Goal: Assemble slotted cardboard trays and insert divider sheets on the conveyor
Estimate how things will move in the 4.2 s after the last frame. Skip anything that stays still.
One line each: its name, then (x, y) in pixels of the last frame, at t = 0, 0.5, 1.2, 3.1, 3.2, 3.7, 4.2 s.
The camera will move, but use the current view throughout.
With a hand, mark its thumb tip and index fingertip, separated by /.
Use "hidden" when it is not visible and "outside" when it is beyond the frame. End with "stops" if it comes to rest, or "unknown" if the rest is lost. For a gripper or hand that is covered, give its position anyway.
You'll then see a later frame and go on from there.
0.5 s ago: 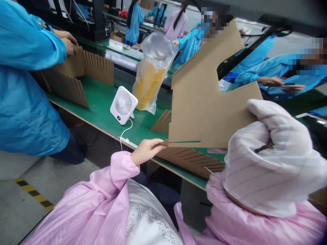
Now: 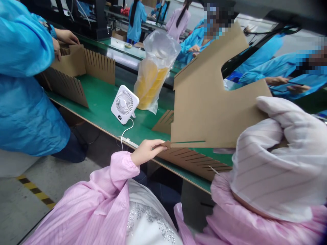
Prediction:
notched cardboard end panel: (209, 101) (208, 103) (217, 112) (218, 112) (214, 116) (197, 119) (186, 119)
left hand: (167, 148)/(169, 149) (167, 150)/(171, 151) (170, 153)/(172, 147) (170, 104)/(172, 99) (171, 104)/(172, 100) (163, 110)/(169, 101) (164, 123)/(165, 115)
right hand: (285, 124)/(262, 102) (276, 124)/(259, 100) (281, 130)/(267, 109) (257, 139)/(261, 110) (260, 133)/(261, 112) (235, 130)/(232, 114) (209, 135)/(215, 117)

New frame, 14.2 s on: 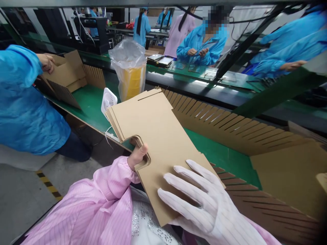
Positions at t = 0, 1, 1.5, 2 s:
stack of cardboard divider sheets: (161, 153) (162, 145) (181, 153) (170, 163)
left hand: (145, 140)/(160, 140) (164, 155)/(169, 153) (182, 172)/(183, 167) (185, 170)/(186, 163)
right hand: (167, 213)/(161, 194) (175, 199)/(179, 159) (209, 162)/(226, 146) (246, 151)/(247, 146)

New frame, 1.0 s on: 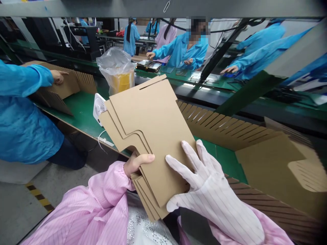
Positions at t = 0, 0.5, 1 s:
stack of cardboard divider sheets: (151, 146) (167, 154) (157, 163)
left hand: (153, 156)/(159, 154) (168, 171)/(171, 166) (170, 169)/(173, 162)
right hand: (165, 199)/(167, 159) (192, 159)/(207, 144) (223, 147)/(225, 142)

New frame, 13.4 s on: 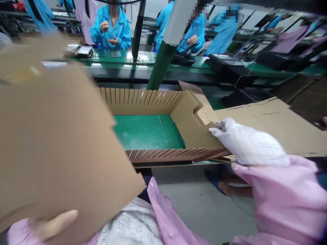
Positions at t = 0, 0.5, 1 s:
stack of cardboard divider sheets: hidden (114, 154) (116, 165)
right hand: (213, 127)/(222, 128) (162, 166)/(168, 134) (160, 165)/(164, 138)

